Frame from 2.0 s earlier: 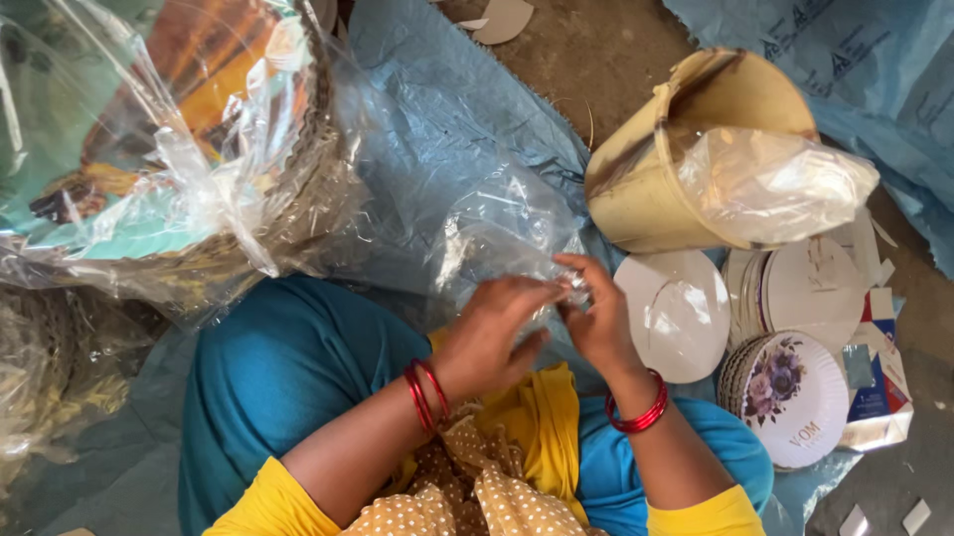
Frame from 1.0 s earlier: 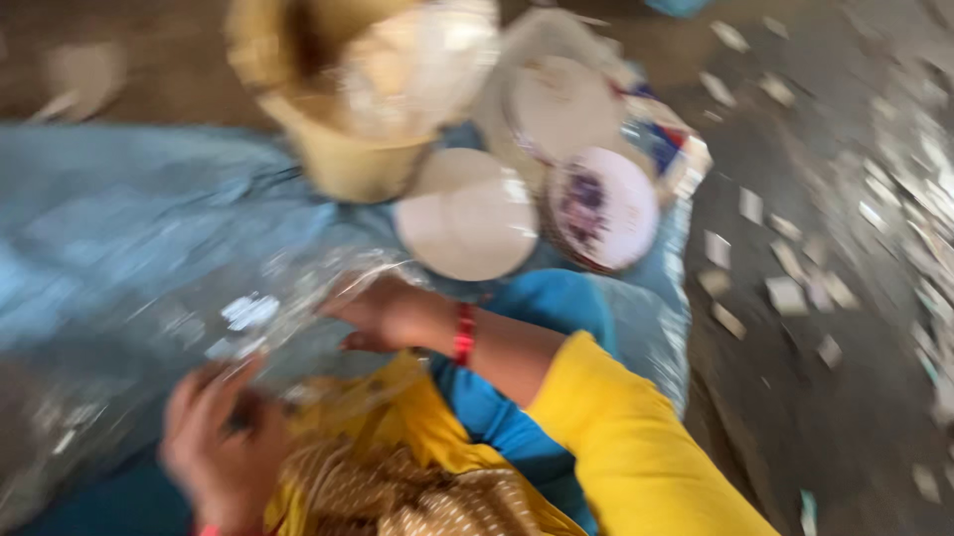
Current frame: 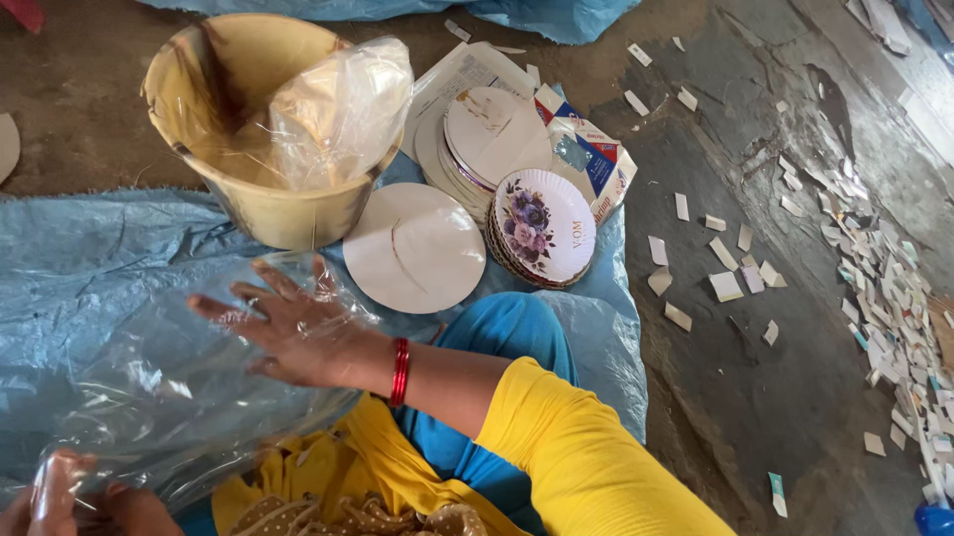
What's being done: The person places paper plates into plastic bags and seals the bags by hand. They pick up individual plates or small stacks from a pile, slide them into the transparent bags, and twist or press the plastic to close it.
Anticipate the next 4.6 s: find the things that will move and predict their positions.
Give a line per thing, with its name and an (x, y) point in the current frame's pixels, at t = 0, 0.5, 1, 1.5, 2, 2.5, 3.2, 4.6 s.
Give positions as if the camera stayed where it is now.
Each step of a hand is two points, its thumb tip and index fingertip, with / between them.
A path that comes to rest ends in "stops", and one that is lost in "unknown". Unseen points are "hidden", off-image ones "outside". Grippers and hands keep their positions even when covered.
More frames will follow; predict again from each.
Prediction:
clear plastic bag: (201, 380) (216, 364) (234, 377) (239, 381) (216, 362) (229, 338) (234, 366) (216, 278)
left hand: (109, 485)/(58, 471) (115, 476)/(79, 451) (128, 469)/(91, 433) (124, 459)/(58, 427) (132, 456)/(57, 426) (134, 459)/(53, 426) (134, 460)/(63, 422) (111, 472)/(25, 447)
right hand: (268, 379)/(216, 309) (283, 409)/(222, 363) (298, 407)/(237, 352) (299, 398)/(257, 355) (255, 357)/(232, 261) (264, 335)/(240, 256) (319, 419)/(279, 388) (284, 355)/(271, 302)

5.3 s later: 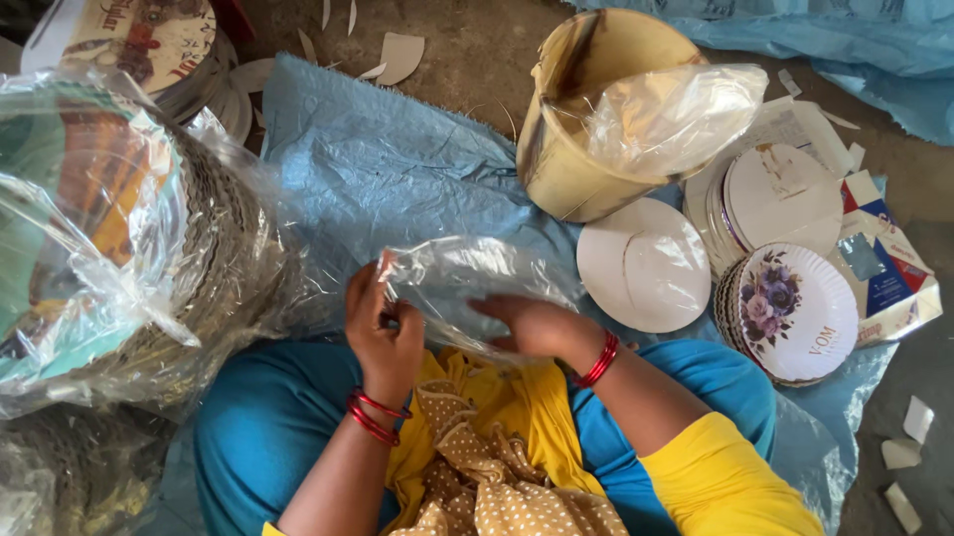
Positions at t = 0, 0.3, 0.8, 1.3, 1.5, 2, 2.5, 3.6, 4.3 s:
clear plastic bag: (474, 290) (467, 294) (468, 283) (477, 273) (514, 233) (471, 297) (479, 266) (495, 269) (491, 296)
left hand: (394, 303)/(387, 252) (390, 307)/(381, 258) (398, 306)/(393, 259) (394, 307)/(388, 256) (402, 309)/(391, 265) (389, 299)/(374, 250) (402, 307)/(388, 253) (399, 306)/(388, 255) (391, 298)/(393, 284)
right hand: (490, 347)/(467, 297) (491, 349)/(468, 302) (493, 368)/(466, 329) (487, 282)/(507, 203) (492, 273)/(504, 216) (492, 343)/(469, 301) (492, 290)/(501, 223) (477, 334)/(474, 297) (502, 313)/(495, 261)

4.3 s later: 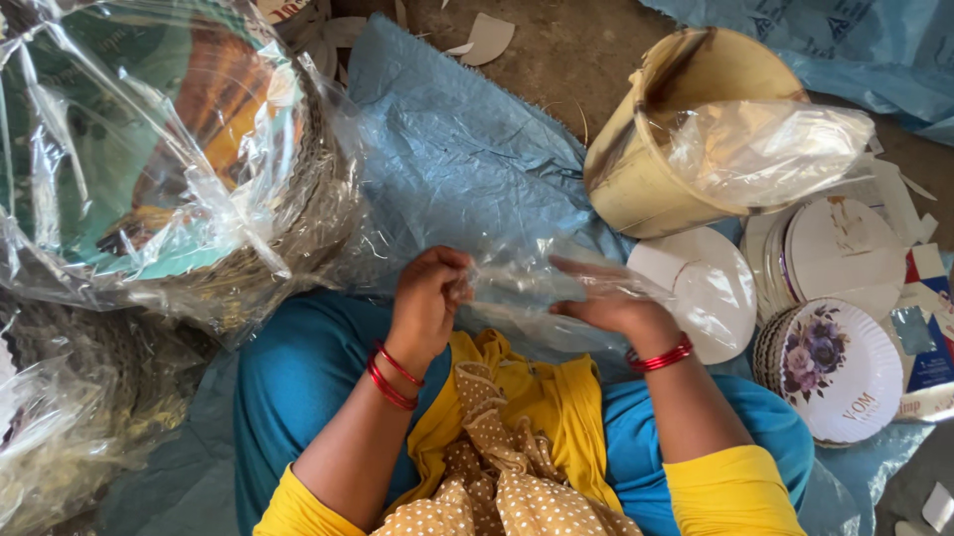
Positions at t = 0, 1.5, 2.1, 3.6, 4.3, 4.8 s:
clear plastic bag: (552, 290) (540, 279) (543, 264) (519, 273) (525, 274) (527, 270)
beige plastic bucket: (689, 137) (689, 137) (689, 137) (708, 140) (698, 135) (674, 146)
left hand: (458, 273)/(463, 259) (478, 272)/(475, 227) (481, 271)/(471, 221) (470, 258)/(440, 208) (478, 258)/(450, 205) (482, 254)/(453, 199)
right hand: (555, 309)/(557, 257) (537, 326)/(531, 279) (536, 326)/(535, 281) (684, 214)/(758, 170) (697, 201)/(739, 196) (678, 256)/(743, 195)

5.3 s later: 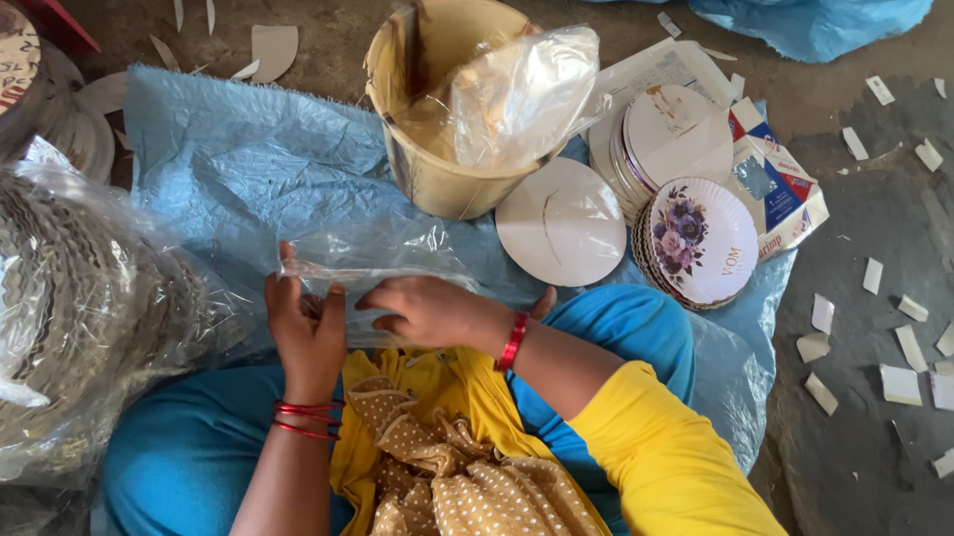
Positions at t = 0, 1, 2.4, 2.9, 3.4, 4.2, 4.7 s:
clear plastic bag: (380, 271) (365, 286) (352, 326) (412, 355) (365, 319) (395, 339) (388, 333)
stack of purple floral paper plates: (699, 241) (701, 248) (482, 388) (438, 395) (363, 341) (401, 347) (393, 342)
left hand: (334, 288)/(286, 243) (320, 291)/(271, 250) (376, 324)/(376, 341) (389, 342)/(398, 295) (302, 328)/(277, 287) (251, 430)/(238, 417) (240, 396)/(217, 415)
right hand: (381, 332)/(364, 313) (630, 297)/(655, 254) (573, 382)/(553, 357) (428, 382)/(420, 314) (454, 314)/(437, 310) (528, 283)/(529, 277) (532, 255)/(543, 253)

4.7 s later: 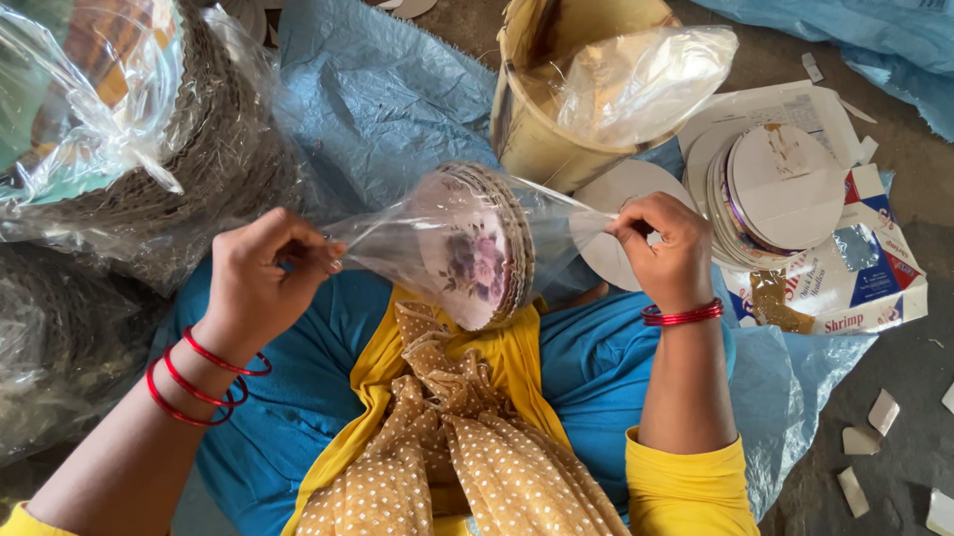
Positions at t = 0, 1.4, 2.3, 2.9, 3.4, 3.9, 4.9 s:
clear plastic bag: (465, 243) (469, 260) (426, 274) (423, 268) (421, 259) (415, 267) (448, 266)
stack of purple floral paper plates: (470, 246) (469, 260) (430, 271) (426, 263) (423, 256) (417, 262) (455, 260)
left hand: (337, 246)/(318, 252) (458, 292)/(468, 278) (412, 318)/(415, 314) (358, 314)/(364, 314) (414, 301)/(423, 295) (393, 298)/(393, 298) (410, 317)/(414, 317)
right hand: (609, 224)/(620, 223) (470, 249)/(467, 247) (432, 319)/(423, 317) (466, 280)/(463, 284) (435, 290)/(431, 292) (421, 310)/(412, 294) (424, 298)/(419, 290)

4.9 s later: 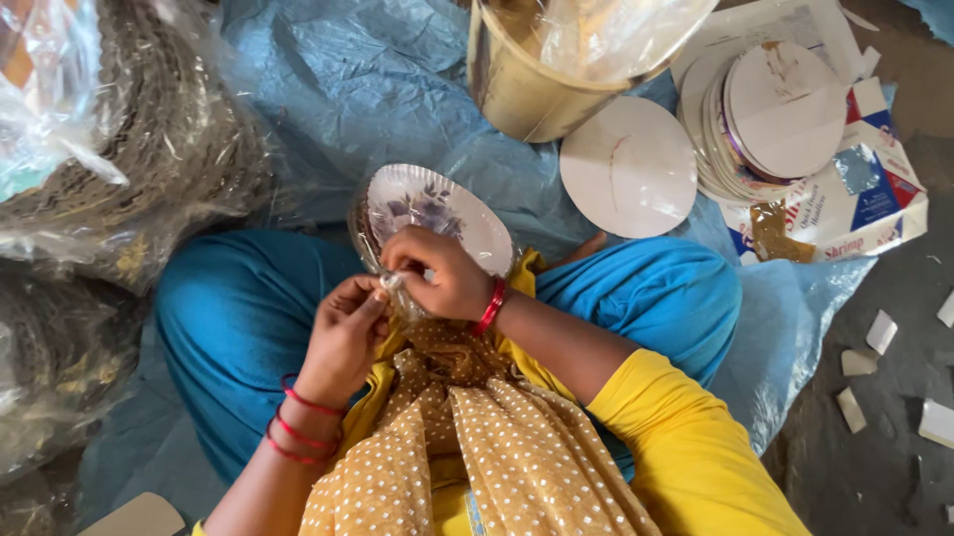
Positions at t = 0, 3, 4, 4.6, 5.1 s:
clear plastic bag: (425, 238) (364, 72) stops
stack of purple floral paper plates: (432, 231) (364, 66) stops
left hand: (388, 293)/(392, 292) (485, 286)/(471, 264) (467, 333)/(447, 315) (432, 246)/(429, 244) (466, 257)/(459, 256)
right hand: (401, 273)/(395, 265) (428, 322)/(395, 289) (485, 202)/(479, 163) (468, 226)/(463, 183) (675, 58)/(689, 50)

